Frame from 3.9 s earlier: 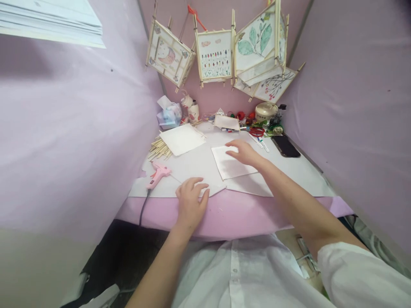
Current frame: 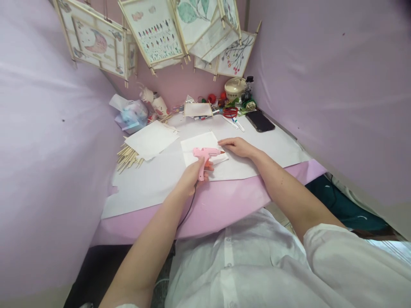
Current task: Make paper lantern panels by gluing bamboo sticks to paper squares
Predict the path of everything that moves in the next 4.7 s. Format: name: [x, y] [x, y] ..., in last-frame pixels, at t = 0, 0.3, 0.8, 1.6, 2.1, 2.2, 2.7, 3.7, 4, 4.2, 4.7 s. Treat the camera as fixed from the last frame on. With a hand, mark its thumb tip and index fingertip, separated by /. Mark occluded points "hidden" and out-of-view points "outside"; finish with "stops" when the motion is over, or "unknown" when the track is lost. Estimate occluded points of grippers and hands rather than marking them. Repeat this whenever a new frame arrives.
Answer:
pink hot glue gun: [205, 156] [205, 157] [207, 158] [205, 159] [204, 160] [203, 160] [196, 163] [182, 168] [179, 169] [176, 170] [168, 170]
left hand: [205, 155]/[212, 164] [205, 155]/[211, 168] [207, 156]/[212, 170] [206, 156]/[209, 171] [206, 158]/[207, 173] [204, 158]/[206, 173] [199, 161]/[198, 177] [186, 167]/[186, 183] [184, 168]/[182, 186] [180, 169]/[179, 185] [169, 171]/[170, 188]

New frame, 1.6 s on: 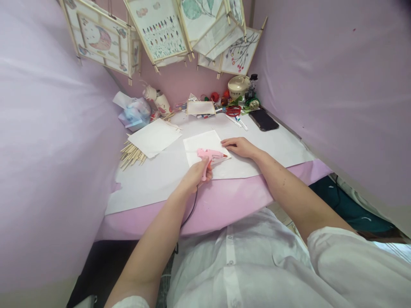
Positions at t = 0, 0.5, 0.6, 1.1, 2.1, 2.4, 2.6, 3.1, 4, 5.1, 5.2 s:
pink hot glue gun: [208, 157] [206, 158] [206, 158] [198, 161] [184, 166] [181, 167] [178, 168] [170, 163] [172, 157] [171, 151] [171, 151]
left hand: [209, 154]/[211, 169] [208, 156]/[209, 171] [207, 156]/[208, 171] [202, 158]/[201, 175] [189, 164]/[189, 181] [187, 165]/[185, 183] [183, 166]/[182, 183] [172, 169]/[173, 185] [170, 168]/[169, 185] [170, 164]/[168, 181] [170, 164]/[167, 180]

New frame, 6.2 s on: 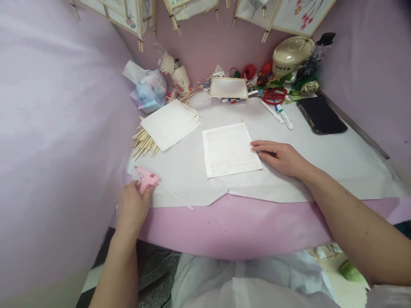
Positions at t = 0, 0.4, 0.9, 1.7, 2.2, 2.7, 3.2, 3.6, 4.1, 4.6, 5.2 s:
white paper panel with bamboo frame: [231, 150] [231, 150] [230, 151] [235, 156] [235, 156] [234, 151] [235, 155] [233, 159] [231, 157] [229, 157] [227, 155]
left hand: [152, 187]/[138, 183] [195, 156]/[192, 150] [207, 137]/[210, 128] [206, 145]/[204, 136] [206, 154]/[203, 141] [209, 152]/[198, 137] [208, 153]/[210, 151] [209, 157]/[210, 155] [207, 160]/[209, 162] [213, 173]/[214, 173] [218, 186]/[214, 172]
right hand: [260, 155]/[250, 152] [272, 157]/[259, 152] [271, 187]/[258, 180] [249, 214]/[246, 195] [249, 214]/[242, 197] [248, 215]/[242, 199] [241, 199]/[236, 183] [239, 198]/[235, 182] [237, 196]/[232, 182] [235, 199]/[230, 182] [223, 199]/[226, 180]

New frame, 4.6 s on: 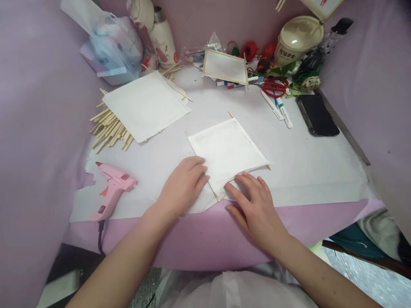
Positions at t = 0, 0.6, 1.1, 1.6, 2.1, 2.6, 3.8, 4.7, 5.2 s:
left hand: [207, 175]/[209, 175] [215, 191]/[209, 173] [215, 182]/[210, 172] [210, 180]/[209, 172] [211, 180]/[210, 171] [209, 180]/[210, 172] [234, 204]/[232, 182] [237, 225]/[231, 183] [227, 229]/[221, 188]
right hand: [231, 204]/[227, 186] [219, 205]/[222, 182] [216, 203]/[221, 179] [252, 196]/[255, 172] [250, 186]/[254, 161] [253, 181]/[256, 159] [257, 178]/[249, 163] [288, 168]/[274, 156] [271, 175]/[259, 164]

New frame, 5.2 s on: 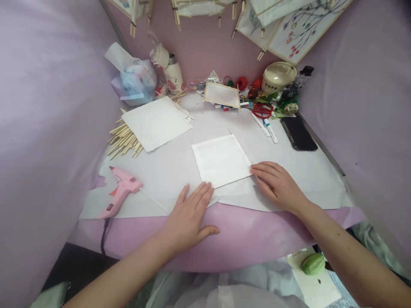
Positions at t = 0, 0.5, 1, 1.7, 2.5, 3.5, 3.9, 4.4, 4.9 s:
white paper panel with bamboo frame: [221, 161] [221, 161] [221, 161] [221, 146] [219, 140] [220, 117] [225, 160] stops
left hand: [220, 229]/[216, 191] [222, 219]/[218, 192] [223, 225]/[220, 192] [204, 193]/[182, 169] [206, 185]/[208, 175] [190, 173]/[189, 163] [212, 186]/[212, 176] [188, 161]/[200, 154] [190, 167]/[196, 146]
right hand: [259, 181]/[249, 171] [250, 189]/[242, 175] [265, 177]/[262, 160] [257, 161]/[259, 158] [258, 166]/[257, 167] [266, 176]/[267, 164] [273, 169]/[270, 164] [206, 161]/[196, 155] [202, 166]/[196, 158]

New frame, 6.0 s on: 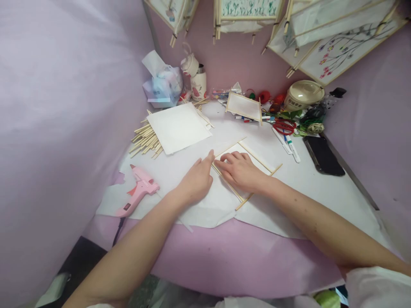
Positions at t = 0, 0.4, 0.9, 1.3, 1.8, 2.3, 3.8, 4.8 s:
white paper panel with bamboo frame: [243, 169] [243, 169] [243, 169] [243, 169] [243, 169] [243, 169] [261, 145] [242, 166]
left hand: [206, 176]/[213, 151] [206, 176]/[216, 153] [207, 175]/[215, 153] [207, 175]/[215, 154] [207, 176]/[214, 154] [206, 176]/[216, 154] [208, 169]/[213, 149] [192, 190]/[196, 168]
right hand: [223, 170]/[214, 164] [241, 190]/[231, 186] [244, 186]/[249, 182] [243, 192]/[243, 179] [233, 180]/[236, 169] [225, 172]/[229, 161] [260, 141]/[259, 126] [273, 167]/[270, 163]

